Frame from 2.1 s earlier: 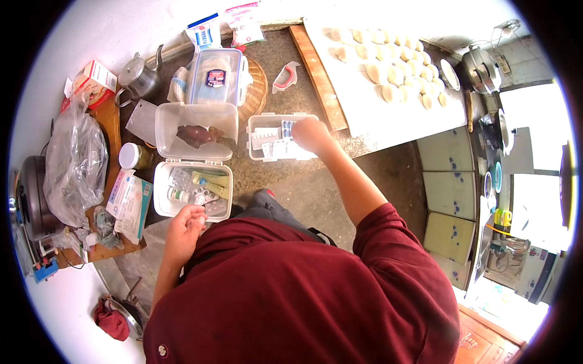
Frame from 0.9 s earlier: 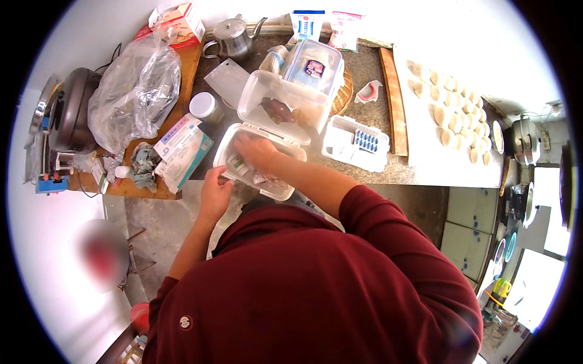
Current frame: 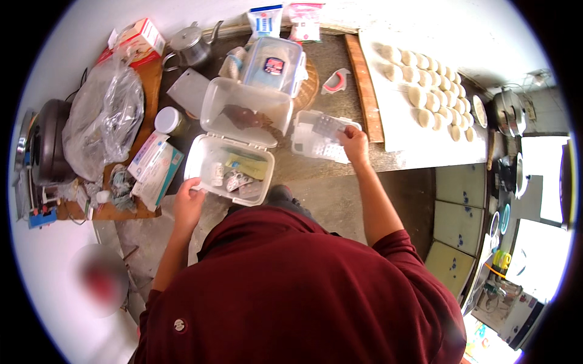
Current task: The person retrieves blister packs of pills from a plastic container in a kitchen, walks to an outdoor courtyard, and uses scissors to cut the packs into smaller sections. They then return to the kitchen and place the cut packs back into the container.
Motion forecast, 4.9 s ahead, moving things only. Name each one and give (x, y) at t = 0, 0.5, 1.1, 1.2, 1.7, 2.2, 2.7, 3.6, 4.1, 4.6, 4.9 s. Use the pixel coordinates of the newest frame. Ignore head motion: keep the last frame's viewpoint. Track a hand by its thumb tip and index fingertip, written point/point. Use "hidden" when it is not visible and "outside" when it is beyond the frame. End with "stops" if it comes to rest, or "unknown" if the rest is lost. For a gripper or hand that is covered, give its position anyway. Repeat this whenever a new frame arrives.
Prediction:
silver blister pack with large round pockets: (239, 181) (239, 181) (229, 164) (229, 163) (221, 169) (308, 137) (268, 168) (265, 165) (258, 145) (262, 145) (265, 144)
left hand: (203, 191)/(199, 180) (204, 193)/(203, 183) (205, 187)/(203, 180) (204, 186)/(203, 179) (213, 172)/(218, 175) (211, 184)/(216, 181) (251, 178)/(259, 173) (236, 141)/(252, 149) (229, 136)/(246, 137) (236, 139)/(253, 140) (240, 141)/(255, 141)
right hand: (339, 134)/(341, 134) (269, 159)/(265, 156) (235, 155)/(233, 157) (236, 153)/(232, 157) (240, 169)/(232, 167) (321, 133)/(323, 128) (292, 155)/(290, 155) (289, 148)/(271, 149) (283, 162)/(272, 146) (287, 160)/(275, 142) (288, 157)/(277, 144)

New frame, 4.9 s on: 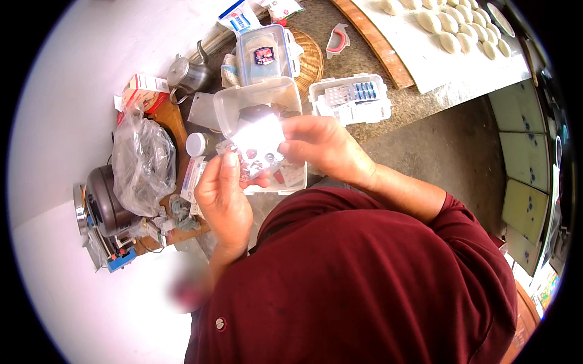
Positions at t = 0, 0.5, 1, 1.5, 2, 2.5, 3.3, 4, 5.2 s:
silver blister pack with large round pockets: (255, 146) (258, 151) (259, 157) (261, 157) (269, 161) (273, 159) (269, 152) (268, 149) (267, 124)
left hand: (226, 155)/(245, 147) (223, 161)/(240, 162) (233, 160)/(242, 173) (252, 167)/(247, 162) (233, 158)/(251, 152) (247, 147)/(256, 150) (250, 149)/(254, 138) (247, 142)/(247, 141) (271, 156)/(255, 126)
right hand: (283, 148)/(270, 139) (284, 150)/(272, 138) (288, 156)/(274, 143) (289, 157)/(278, 148) (293, 157)/(280, 148) (296, 155)/(282, 146) (292, 144)/(279, 135) unknown

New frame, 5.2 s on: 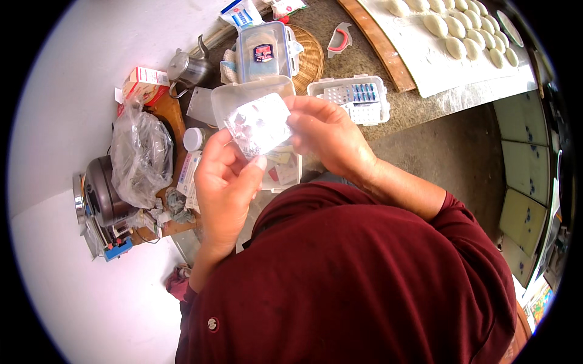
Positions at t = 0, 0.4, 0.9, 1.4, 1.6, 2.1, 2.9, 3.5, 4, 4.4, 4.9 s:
silver blister pack with large round pockets: (259, 126) (258, 125) (258, 126) (260, 126) (263, 126) (334, 104) (329, 99) stops
yellow-green medicine sachets: hidden hidden hidden hidden hidden (276, 154) (276, 154) (269, 147) (240, 183) (251, 188) (257, 185)
left hand: (259, 159)/(246, 128) (264, 155)/(240, 121) (265, 157)/(238, 123) (265, 159)/(240, 127) (264, 155)/(245, 128) (248, 185)/(237, 163) (232, 198)/(223, 184) (240, 199)/(233, 188) (235, 180)/(242, 169) (241, 188)/(237, 170) (240, 182)/(233, 159)
right hand: (291, 116)/(279, 112) (290, 119)/(279, 108) (289, 123)/(278, 107) (290, 122)/(281, 109) (291, 127)/(280, 118) (344, 104)/(342, 99) (307, 129)/(299, 123) (280, 155)/(276, 145) (253, 189)/(250, 182) (262, 178)/(259, 172) (274, 189)/(263, 183)

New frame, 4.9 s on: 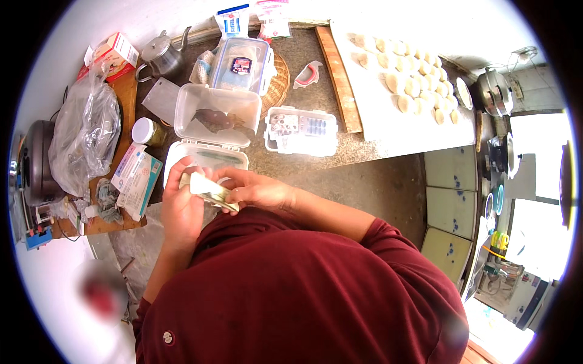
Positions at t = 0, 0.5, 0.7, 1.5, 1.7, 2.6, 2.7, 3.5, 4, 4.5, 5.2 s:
yellow-green medicine sachets: (210, 191) (292, 122) (289, 119) (297, 122) stops
silver blister pack of pink tablets: (227, 185) (227, 185) (227, 185) (214, 174) (197, 167) (202, 183) (202, 182) (202, 199) (190, 206) (182, 200) (181, 194)
left hand: (194, 184)/(191, 159) (176, 187)/(176, 171) (169, 193)/(169, 180) (178, 197)/(179, 188) (189, 190)/(188, 178) (182, 192)/(189, 187) (185, 190)/(188, 188) (202, 203)/(195, 203) (194, 206)/(188, 202) (184, 201)/(180, 192) (174, 202)/(179, 200)
right hand: (227, 197)/(215, 191) (307, 129)/(301, 116) (304, 126)/(299, 118) (215, 176)/(213, 175) (202, 151)/(207, 148) (231, 175)/(237, 176) (231, 173)/(235, 174) (221, 193)/(216, 191) (205, 197)/(205, 193) (203, 194)/(202, 194) (192, 195)/(191, 196)

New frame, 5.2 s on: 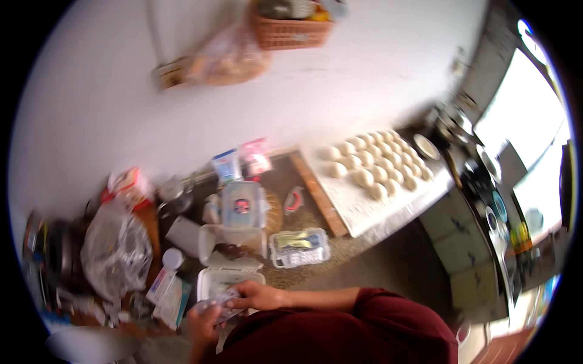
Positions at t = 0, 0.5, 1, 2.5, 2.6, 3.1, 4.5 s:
silver blister pack of pink tablets: (220, 306) (235, 285) (245, 291) (178, 295) (178, 297) (178, 301) (185, 301)
red blister pack: (238, 301) (238, 301) (238, 301) (238, 301) (236, 304) (235, 302) (211, 293)
left hand: (213, 312)/(216, 311) (220, 288)/(232, 287) (226, 293)/(239, 289) (169, 304)/(171, 298) (168, 306)/(172, 300) (169, 309)/(173, 303) (177, 311)/(179, 303)
right hand: (228, 306)/(226, 307) (247, 271)/(241, 287) (260, 269)/(252, 283) (250, 298)/(250, 298) (247, 300)/(248, 300) (244, 296)/(243, 295) (225, 290)/(224, 291)

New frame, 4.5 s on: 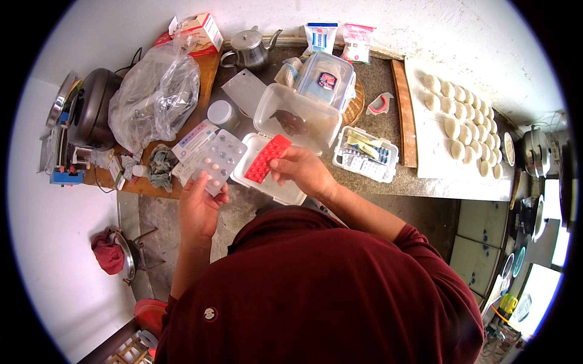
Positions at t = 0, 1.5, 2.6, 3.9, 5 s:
silver blister pack of pink tablets: (218, 161) (202, 161) (197, 166) (201, 160) (252, 156)
red blister pack: (268, 158) (217, 173) (213, 178) (216, 175) (261, 174)
small white medicine bottle: hidden hidden hidden (314, 154) (329, 181)
slim metal tweezers: hidden hidden (270, 160) (301, 152) (314, 169)
left hand: (202, 172)/(209, 162) (191, 177)/(191, 165) (187, 181)/(188, 173) (191, 176)/(191, 163) (237, 167)/(239, 155)
right hand: (274, 163)/(271, 165) (260, 177)/(260, 172) (281, 166)/(280, 163) (315, 151)/(291, 140) (325, 171)/(321, 175)

